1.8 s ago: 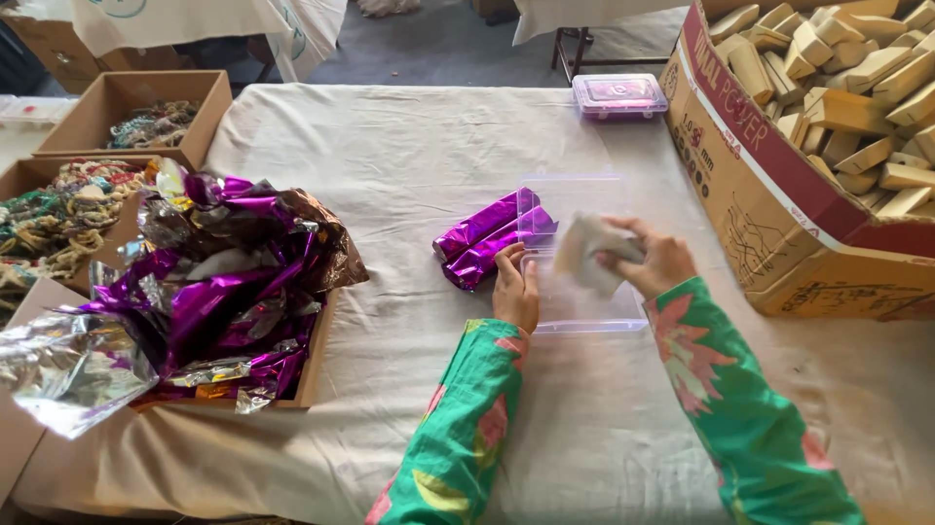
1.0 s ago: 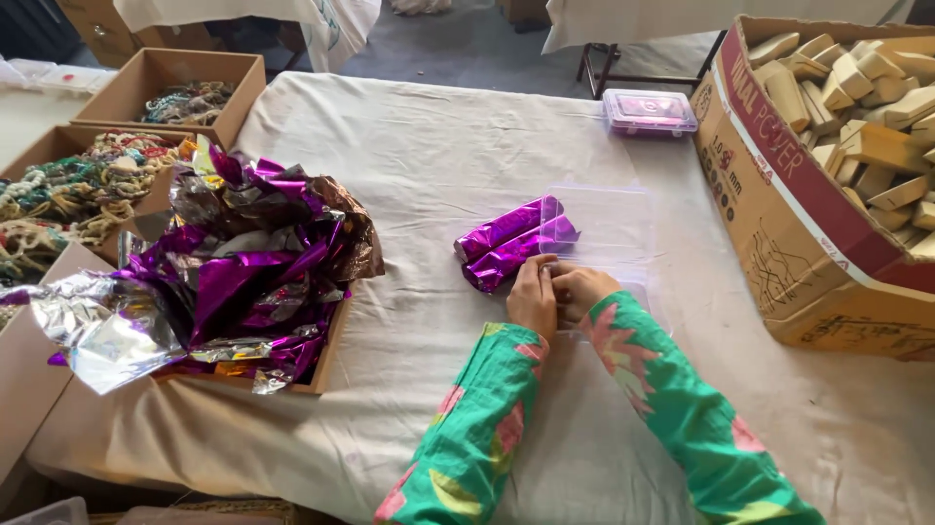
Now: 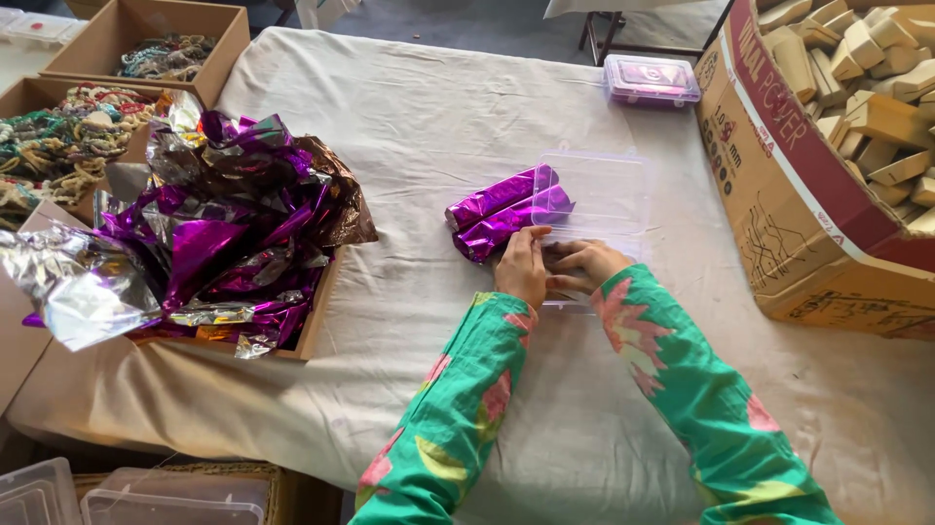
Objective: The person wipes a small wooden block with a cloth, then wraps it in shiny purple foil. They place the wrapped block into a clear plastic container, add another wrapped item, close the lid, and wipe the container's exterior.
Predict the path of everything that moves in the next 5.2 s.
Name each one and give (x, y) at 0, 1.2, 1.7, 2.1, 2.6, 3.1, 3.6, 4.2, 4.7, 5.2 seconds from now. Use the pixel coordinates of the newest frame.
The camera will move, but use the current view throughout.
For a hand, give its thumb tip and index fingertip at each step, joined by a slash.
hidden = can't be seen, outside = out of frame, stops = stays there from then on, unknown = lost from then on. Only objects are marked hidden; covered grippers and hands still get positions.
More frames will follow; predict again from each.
off-white wiping cloth: (555, 260) (558, 272) (558, 266) (551, 255) (558, 277) (560, 271) (557, 249) (557, 260) (584, 266) (596, 273)
right hand: (551, 284)/(549, 274) (562, 278)/(552, 270) (567, 267)/(564, 255) (553, 271)/(544, 257) (558, 295)/(546, 283) (548, 283)/(541, 269) (556, 270)/(545, 261) (569, 271)/(557, 258) (603, 267)/(587, 260) (622, 279)/(594, 269)

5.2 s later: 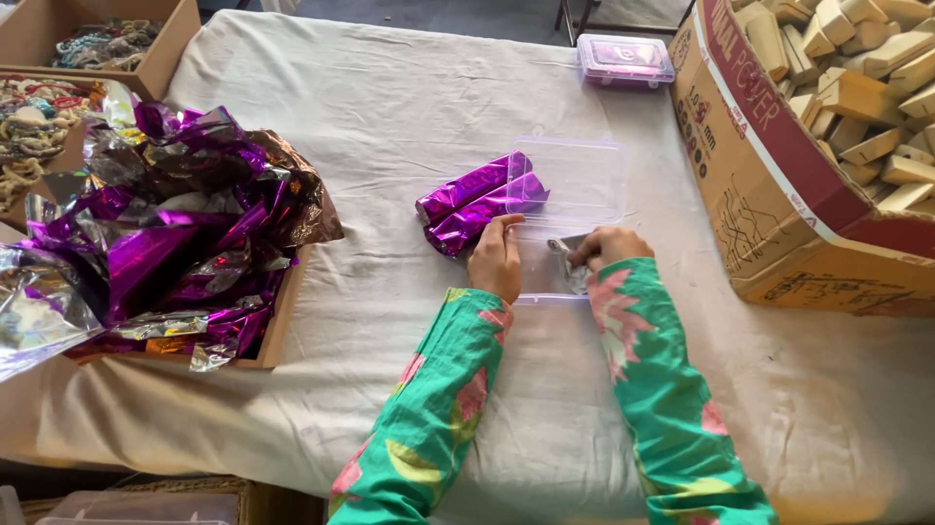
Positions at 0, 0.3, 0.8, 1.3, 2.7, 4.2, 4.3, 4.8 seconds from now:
off-white wiping cloth: (570, 262) (531, 263) (531, 252) (581, 279) (570, 249) (572, 246) (533, 259) (531, 258)
right hand: (596, 268)/(568, 258) (535, 276)/(522, 274) (525, 269)/(520, 263) (597, 284)/(579, 278) (586, 259)/(560, 246) (578, 254)/(565, 247) (546, 263)/(530, 253) (535, 262)/(523, 255)

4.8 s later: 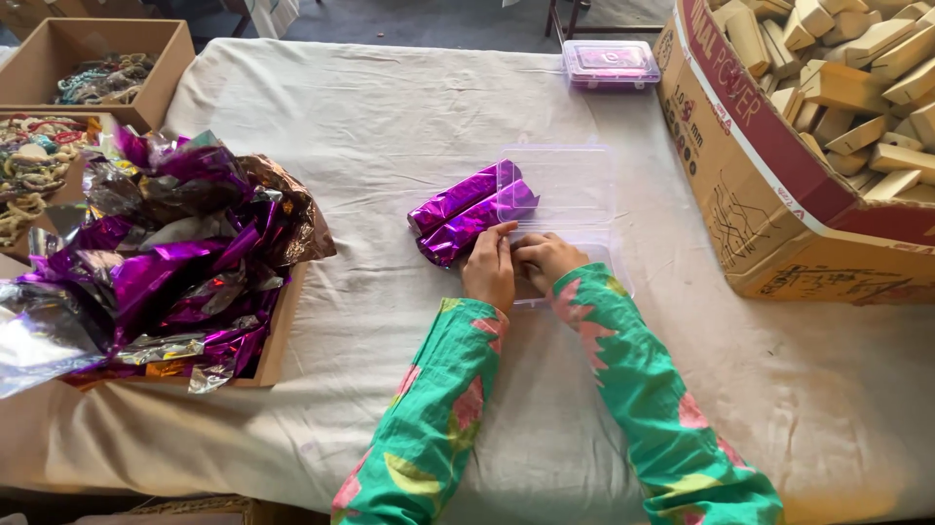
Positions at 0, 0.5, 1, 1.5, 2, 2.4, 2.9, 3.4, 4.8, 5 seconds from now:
off-white wiping cloth: (523, 262) (579, 269) (521, 262) (529, 266) (537, 270) (525, 261) (523, 270) (572, 273) hidden (540, 268)
right hand: (527, 267)/(515, 260) (601, 282)/(579, 288) (523, 270)/(512, 257) (600, 282)/(601, 277) (549, 267)/(532, 259) (528, 268)/(513, 261) (530, 276)/(513, 275) (599, 293)/(579, 291) (516, 281)/(521, 282) (533, 283)/(525, 274)

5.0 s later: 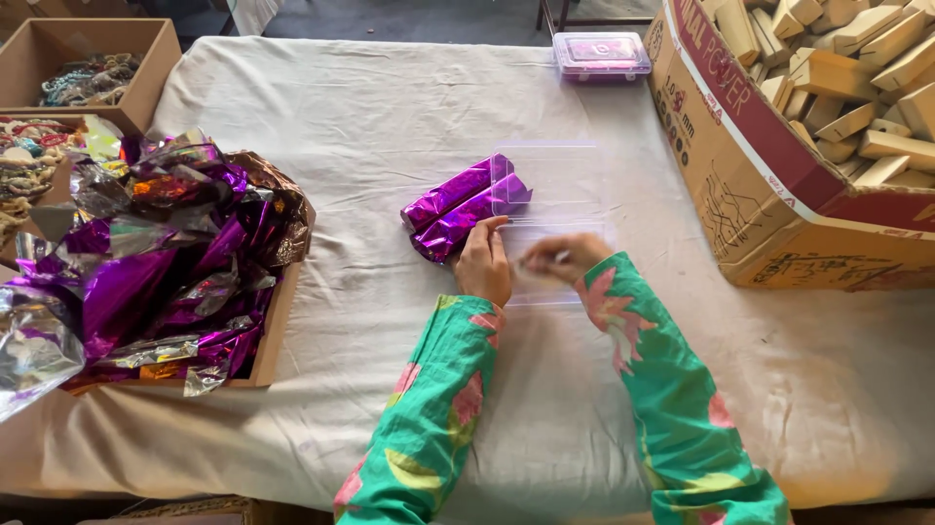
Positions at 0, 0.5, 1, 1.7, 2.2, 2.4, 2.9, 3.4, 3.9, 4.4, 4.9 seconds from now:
off-white wiping cloth: (538, 262) (520, 258) (518, 254) (525, 259) (519, 266) (520, 255) (524, 277) (518, 252) (523, 273) (577, 238) (516, 271)
right hand: (531, 278)/(523, 269) (526, 270)/(526, 257) (528, 278)/(510, 267) (548, 270)/(528, 265) (528, 273)/(518, 263) (523, 272)/(510, 261) (530, 287)/(520, 276) (517, 272)/(503, 267) (535, 283)/(523, 281) (578, 263)/(580, 257) (522, 279)/(512, 277)

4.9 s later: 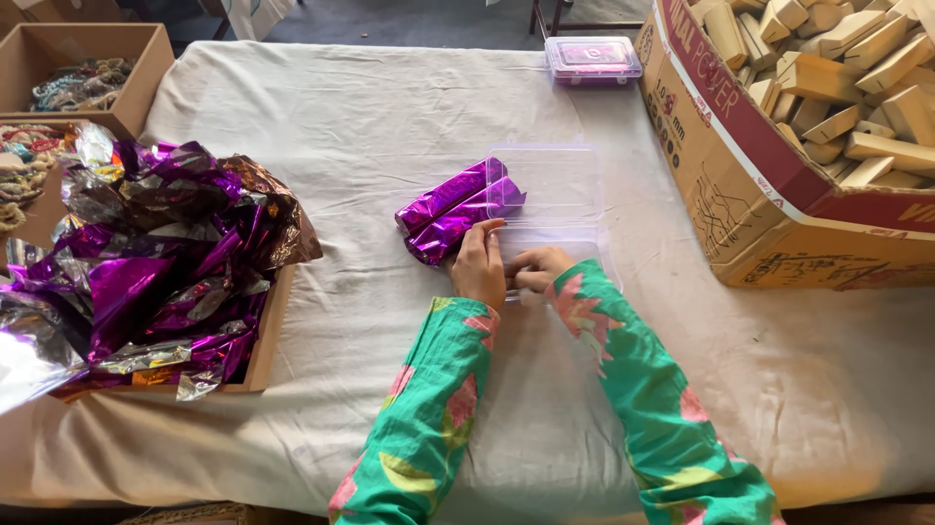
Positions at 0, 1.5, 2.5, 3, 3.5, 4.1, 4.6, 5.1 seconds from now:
off-white wiping cloth: (514, 271) (652, 223) stops
clear plastic container with hinged lid: (546, 225) (623, 222) stops
purple foil roll: (465, 222) (481, 217) (547, 207) (542, 206) (555, 203) (532, 228) (540, 246) (538, 249)
left hand: (491, 232)/(497, 221) (490, 239)/(471, 215) (509, 221)/(479, 204) (518, 226)/(513, 205) (538, 234)/(531, 207) (521, 228)/(509, 210) (521, 237)/(514, 222) (525, 237)/(515, 227)
right hand: (520, 279)/(510, 277) (558, 259)/(571, 213) (552, 221)/(546, 207) (563, 215)/(551, 205) (573, 212)/(565, 203) (561, 232)/(565, 202) (555, 254)/(557, 224) (561, 238)/(561, 228)

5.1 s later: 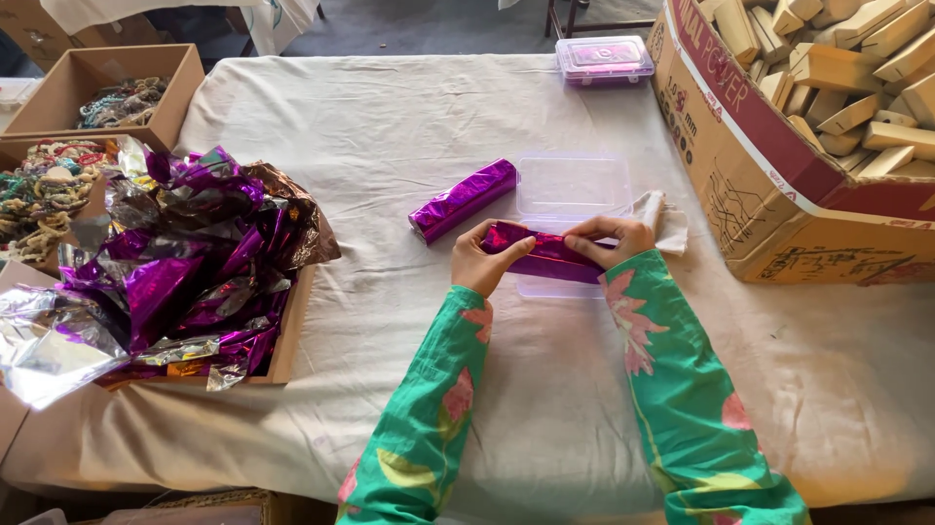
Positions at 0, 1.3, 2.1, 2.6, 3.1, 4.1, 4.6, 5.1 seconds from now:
clear plastic container with hinged lid: (574, 220) (574, 220) (548, 221) stops
purple foil roll: (545, 252) (557, 220) (557, 245) (554, 259) (555, 269) stops
left hand: (531, 241)/(522, 231) (478, 215)/(473, 208) (504, 248)/(474, 226) (560, 289)/(535, 218) (554, 292)/(529, 227) (547, 289)/(526, 249) stops
right hand: (569, 242)/(569, 231) (575, 247)/(579, 206) (575, 269)/(573, 231) (579, 279)/(573, 239) (579, 283)/(565, 248) (584, 294)/(576, 257) (621, 271)/(601, 249) (610, 271)/(591, 245)

